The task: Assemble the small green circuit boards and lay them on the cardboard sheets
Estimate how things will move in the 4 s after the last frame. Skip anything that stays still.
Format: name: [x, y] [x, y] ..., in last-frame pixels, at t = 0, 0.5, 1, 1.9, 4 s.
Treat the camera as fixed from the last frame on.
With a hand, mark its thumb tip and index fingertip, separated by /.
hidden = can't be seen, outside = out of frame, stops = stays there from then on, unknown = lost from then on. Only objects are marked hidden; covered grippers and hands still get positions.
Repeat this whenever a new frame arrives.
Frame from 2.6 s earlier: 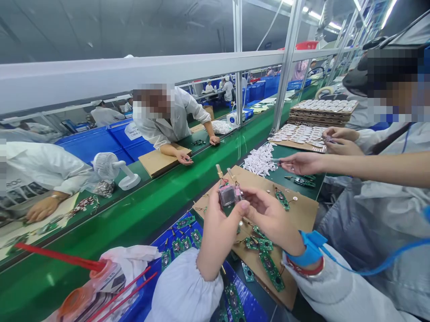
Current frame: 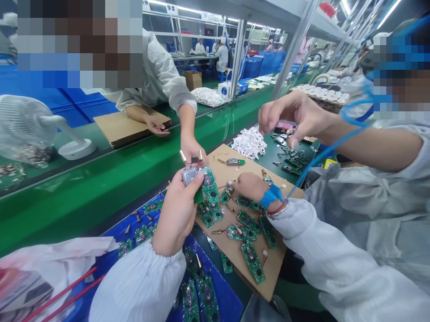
green circuit board with display: [191, 179] [187, 182] [185, 183] [189, 183] [151, 136]
green circuit board with display: [209, 186] [205, 187] [204, 188] [208, 186] [156, 130]
green circuit board with display: [226, 194] [227, 185] [232, 184] [236, 190] hidden
green circuit board with display: [248, 203] [248, 203] hidden hidden [246, 193]
left hand: [205, 170]/[201, 164] [199, 172]/[197, 166] [199, 174]/[197, 167] [203, 175]/[198, 166] [149, 117]/[151, 120]
right hand: [237, 165]/[246, 168] [221, 177]/[226, 179] [226, 189]/[233, 181] [224, 189]/[231, 181] [246, 198]/[243, 191]

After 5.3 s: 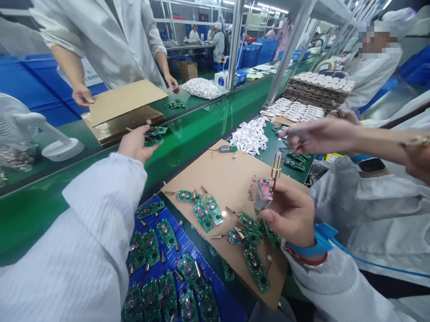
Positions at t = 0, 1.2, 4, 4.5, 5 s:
green circuit board with display: [152, 137] [186, 113] [204, 127] stops
green circuit board with display: [159, 131] [191, 114] [211, 124] stops
green circuit board with display: [262, 194] [201, 114] [222, 108] stops
left hand: [151, 127]/[149, 124] [197, 95]/[194, 96] unknown
right hand: [256, 210]/[260, 186] [191, 124]/[193, 116] unknown

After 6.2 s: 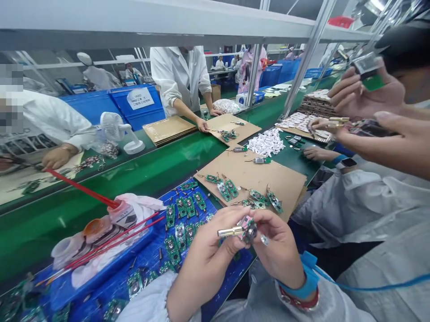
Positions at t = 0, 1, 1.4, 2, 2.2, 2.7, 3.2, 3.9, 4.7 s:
green circuit board with display: [247, 229] [242, 133] [241, 125] [245, 128] stops
green circuit board with display: [274, 201] [274, 201] [274, 201] [274, 199] [280, 196] [259, 196] [255, 214] [224, 208] [225, 205]

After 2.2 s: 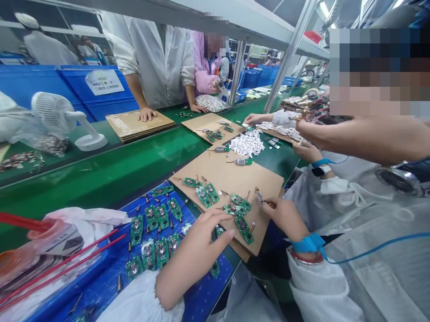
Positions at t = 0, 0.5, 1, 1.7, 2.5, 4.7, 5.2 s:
green circuit board with display: [261, 199] [241, 206] [238, 232] [201, 222] [202, 221] hidden hidden
green circuit board with display: [240, 202] [240, 202] [240, 202] [239, 198] [241, 214] hidden hidden
left hand: [233, 229]/[235, 218] [250, 209]/[247, 192] [232, 236]/[237, 206] [202, 205]/[208, 201] [222, 218]/[207, 199] [228, 209]/[227, 195] unknown
right hand: [264, 203]/[261, 207] [254, 221]/[249, 214] [242, 244]/[237, 245] [240, 202]/[240, 197] [247, 216]/[246, 208] [241, 119]/[240, 121] unknown

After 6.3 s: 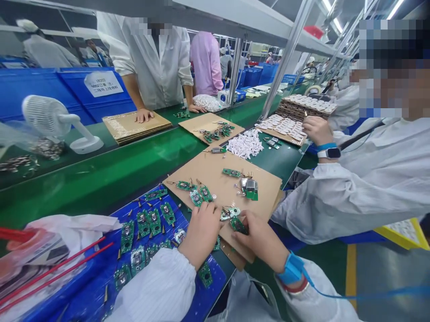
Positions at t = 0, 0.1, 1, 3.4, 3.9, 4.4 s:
green circuit board with display: [239, 224] [240, 223] [252, 224] hidden hidden hidden
green circuit board with display: [228, 213] [229, 213] [227, 224] hidden [179, 274] [172, 235]
green circuit board with display: [206, 194] [206, 194] [206, 194] [206, 194] [207, 194] [222, 201]
left hand: [220, 219]/[222, 210] [222, 219]/[222, 210] [227, 233]/[225, 213] unknown
right hand: [237, 232]/[238, 219] [239, 231]/[239, 221] [247, 228]/[254, 216] [229, 185]/[231, 185] [206, 196]/[212, 197] [220, 206]/[224, 196]

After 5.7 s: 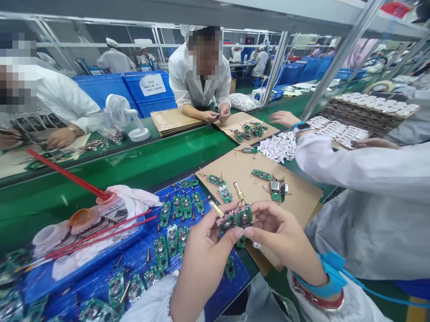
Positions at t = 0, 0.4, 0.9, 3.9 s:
green circuit board with display: [227, 221] [195, 225] [181, 231] [184, 234]
green circuit board with display: [244, 216] [211, 219] [199, 223] [199, 222]
left hand: [242, 223]/[236, 203] [212, 215]/[204, 206] [196, 216]/[188, 211] [194, 221]/[195, 220]
right hand: [243, 230]/[246, 215] [226, 190]/[226, 189] [230, 194]/[232, 192] [215, 140]/[219, 138]

